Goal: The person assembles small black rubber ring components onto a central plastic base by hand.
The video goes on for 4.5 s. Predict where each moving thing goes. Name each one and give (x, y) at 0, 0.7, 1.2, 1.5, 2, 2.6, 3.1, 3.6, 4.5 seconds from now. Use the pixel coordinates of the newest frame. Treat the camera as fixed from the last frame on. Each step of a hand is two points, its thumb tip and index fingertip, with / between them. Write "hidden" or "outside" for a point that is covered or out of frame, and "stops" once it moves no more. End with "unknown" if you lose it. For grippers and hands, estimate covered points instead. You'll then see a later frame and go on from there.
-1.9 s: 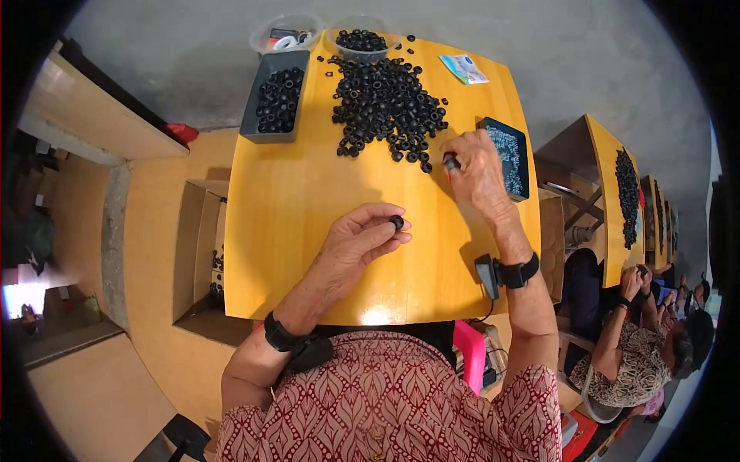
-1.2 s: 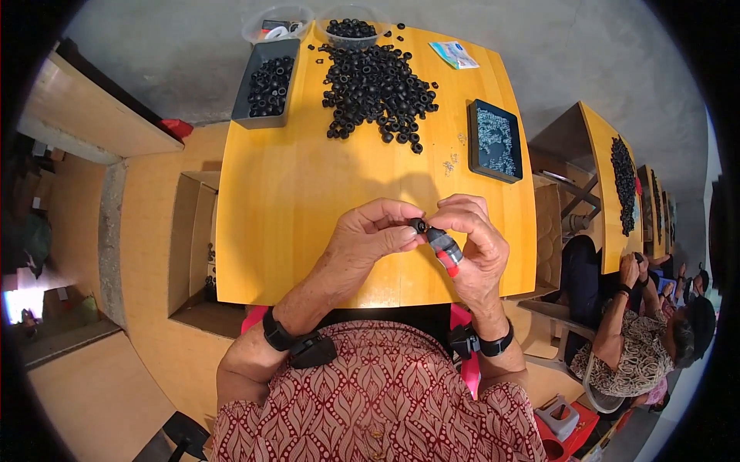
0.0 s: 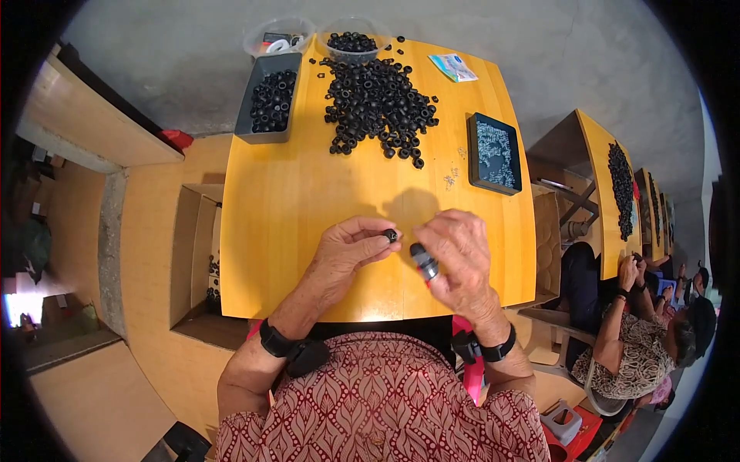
small black plastic ring base: (390, 236) (379, 230) (377, 229) (378, 226) (376, 228) (395, 223) (399, 225) (397, 228) (393, 224)
red-handled taped pick tool: (425, 263) (426, 138) (434, 175) (430, 233) (432, 232) (410, 258) (414, 261) (411, 264) (408, 257)
left hand: (385, 239)/(389, 226) (373, 233)/(379, 221) (373, 230)/(378, 219) (372, 229)/(377, 218) (369, 231)/(374, 218) (389, 232)/(391, 215) (394, 235)/(395, 218) (394, 238)/(394, 220) (391, 235)/(389, 217)
right hand: (424, 253)/(423, 230) (428, 138)/(432, 129) (435, 172)/(440, 163) (432, 227)/(431, 213) (435, 227)/(433, 211) (412, 250)/(412, 234) (412, 254)/(414, 239) (411, 254)/(413, 240) (408, 249)/(410, 235)

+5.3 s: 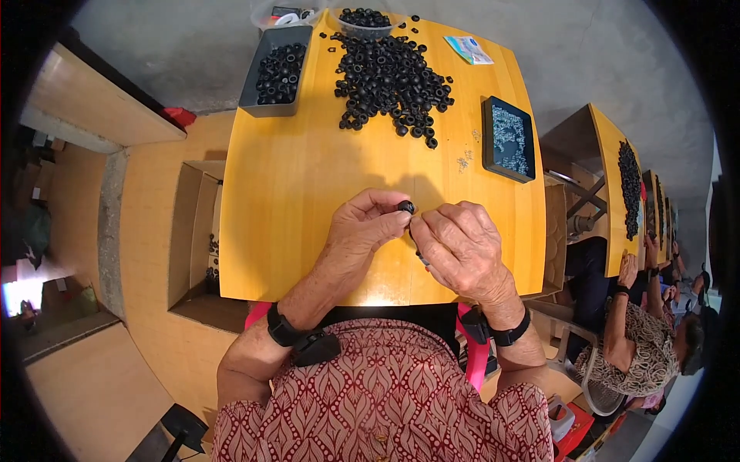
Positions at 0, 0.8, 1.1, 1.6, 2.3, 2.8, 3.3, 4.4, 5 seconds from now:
small black plastic ring base: (406, 208) (403, 204) (400, 202) (396, 201) (402, 206) (403, 209) (415, 218) (416, 224) (415, 233)
red-handled taped pick tool: (422, 259) (422, 244) (415, 245) (411, 237) (420, 239) (422, 242) (448, 242) (441, 248) (439, 250)
left hand: (401, 216)/(402, 200) (399, 214)/(398, 196) (397, 211)/(396, 194) (395, 210)/(393, 193) (397, 218)/(396, 199) (400, 221)/(397, 200) (407, 228)/(410, 206) (413, 235)/(415, 215) (413, 239)/(418, 226)
right hand: (429, 247)/(419, 222) (420, 237)/(425, 217) (415, 236)/(417, 215) (412, 228)/(417, 210) (420, 230)/(420, 209) (418, 234)/(420, 213) (435, 234)/(441, 214) (434, 241)/(439, 221) (435, 249)/(436, 227)

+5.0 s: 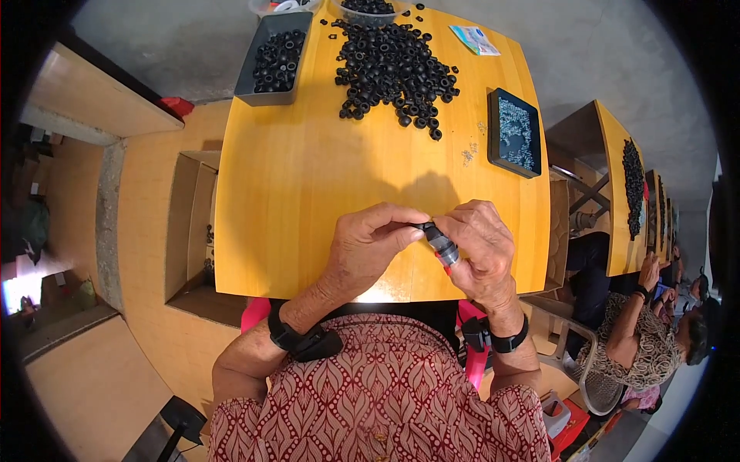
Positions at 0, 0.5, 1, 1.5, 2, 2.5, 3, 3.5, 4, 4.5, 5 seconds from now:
small black plastic ring base: (417, 226) (416, 225) (415, 217) (411, 212) (416, 215) (419, 223) (421, 225) (423, 227) (420, 226) (413, 223) (413, 219)
red-handled taped pick tool: (442, 245) (438, 248) (431, 246) (421, 241) (435, 237) (445, 243) (454, 248) (454, 249) (447, 249) (435, 246) (441, 243)
left hand: (416, 233)/(421, 219) (415, 235)/(420, 220) (411, 224)/(418, 211) (405, 218)/(412, 207) (408, 218)/(413, 206) (413, 228)/(419, 210) (416, 236)/(420, 213) (417, 236)/(421, 215) (416, 235)/(423, 218) (409, 233)/(414, 218) (411, 229)/(416, 208)
right hand: (438, 243)/(440, 221) (437, 247)/(434, 223) (431, 241)/(435, 224) (420, 230)/(425, 210) (431, 233)/(431, 208) (438, 239)/(439, 216) (438, 237)/(444, 219) (439, 239)/(445, 222) (437, 240)/(440, 221) (426, 241)/(431, 224) (434, 234)/(434, 218)

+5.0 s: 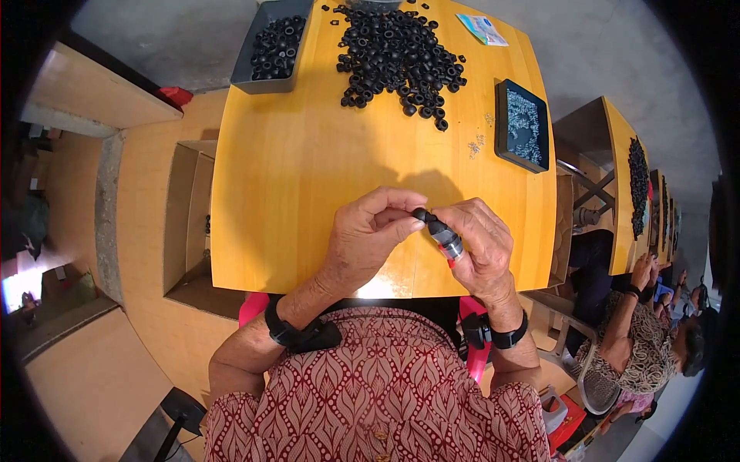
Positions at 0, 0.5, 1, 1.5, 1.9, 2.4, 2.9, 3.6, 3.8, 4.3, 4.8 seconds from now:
red-handled taped pick tool: (446, 239) (446, 235) (429, 251) (425, 243) (423, 245) (414, 252) (424, 244) stops
left hand: (416, 224)/(421, 201) (417, 227)/(421, 209) (413, 220)/(417, 206) (413, 222)/(416, 207) (415, 223)/(419, 210) (411, 231)/(412, 223) (415, 221)/(419, 214) (415, 224)/(419, 218) (413, 224)/(419, 213) (415, 224)/(418, 213) (414, 215)/(417, 205)
right hand: (440, 229)/(440, 213) (438, 229)/(435, 210) (428, 234)/(433, 209) (427, 233)/(433, 208) (427, 235)/(435, 211) (420, 249)/(428, 221) (419, 236)/(427, 204) (423, 233)/(433, 207) (424, 233)/(433, 207) (425, 233)/(433, 221) (417, 231)/(429, 201)

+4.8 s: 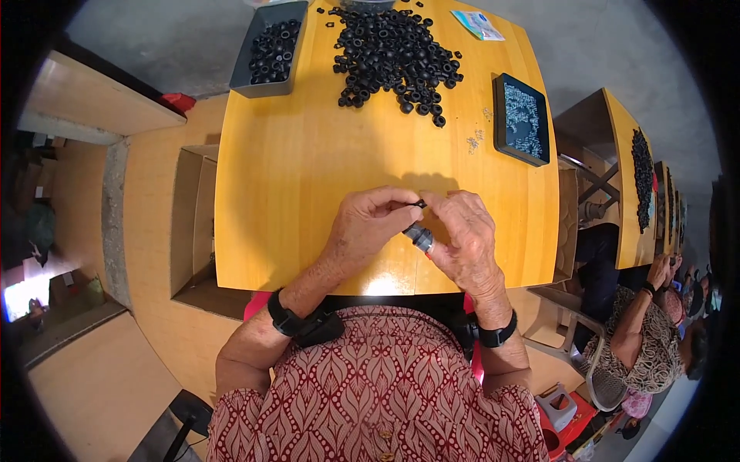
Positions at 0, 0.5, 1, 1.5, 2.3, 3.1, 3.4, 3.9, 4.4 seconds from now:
small black plastic ring base: (419, 204) (420, 208) (427, 224) (426, 225) (419, 219) (420, 220) (420, 222) stops
red-handled taped pick tool: (420, 237) (441, 232) (456, 245) (454, 248) (426, 248) (439, 242) (439, 245) (428, 255) (428, 252)
left hand: (413, 212)/(416, 202) (416, 216)/(419, 205) (422, 236)/(428, 214) (425, 237)/(431, 216) (415, 225)/(418, 214) (417, 229)/(422, 216) stops
right hand: (416, 228)/(427, 198) (429, 228)/(428, 196) (442, 238)/(446, 221) (441, 238)/(447, 222) (425, 236)/(431, 213) (434, 237)/(436, 217) (436, 238)/(438, 219) (428, 243)/(436, 218) (428, 243)/(435, 216)

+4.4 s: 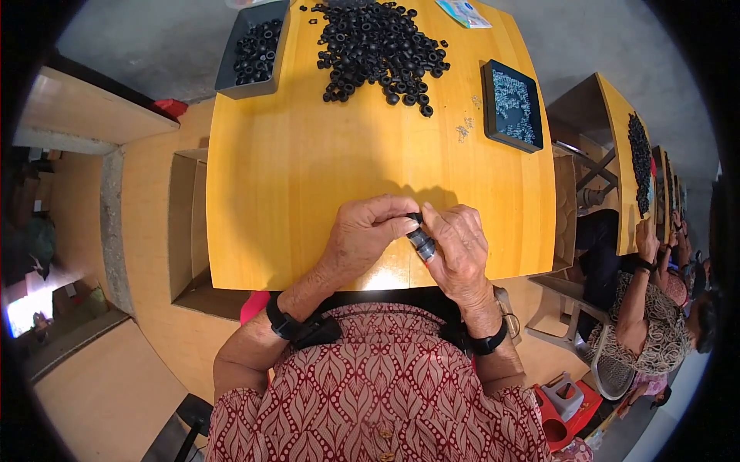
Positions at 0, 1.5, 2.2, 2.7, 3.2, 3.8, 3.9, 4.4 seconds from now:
small black plastic ring base: (414, 217) (418, 215) (417, 218) (420, 214) (416, 209) (412, 214) (412, 213) (409, 202)
red-handled taped pick tool: (422, 244) (416, 242) (416, 242) (419, 234) (413, 231) (409, 236) (409, 234) (411, 228)
left hand: (410, 223)/(415, 212) (411, 222)/(413, 216) (410, 222)/(410, 217) (404, 208)/(412, 206) (403, 210)/(408, 202) (399, 219)/(400, 213) (399, 219)/(400, 213) (400, 205)/(405, 200)
right hand: (422, 234)/(427, 206) (417, 231)/(427, 204) (416, 233)/(426, 210) (421, 224)/(431, 207) (415, 221)/(429, 212) (410, 229)/(426, 221) (410, 227)/(425, 220) (409, 218)/(420, 193)

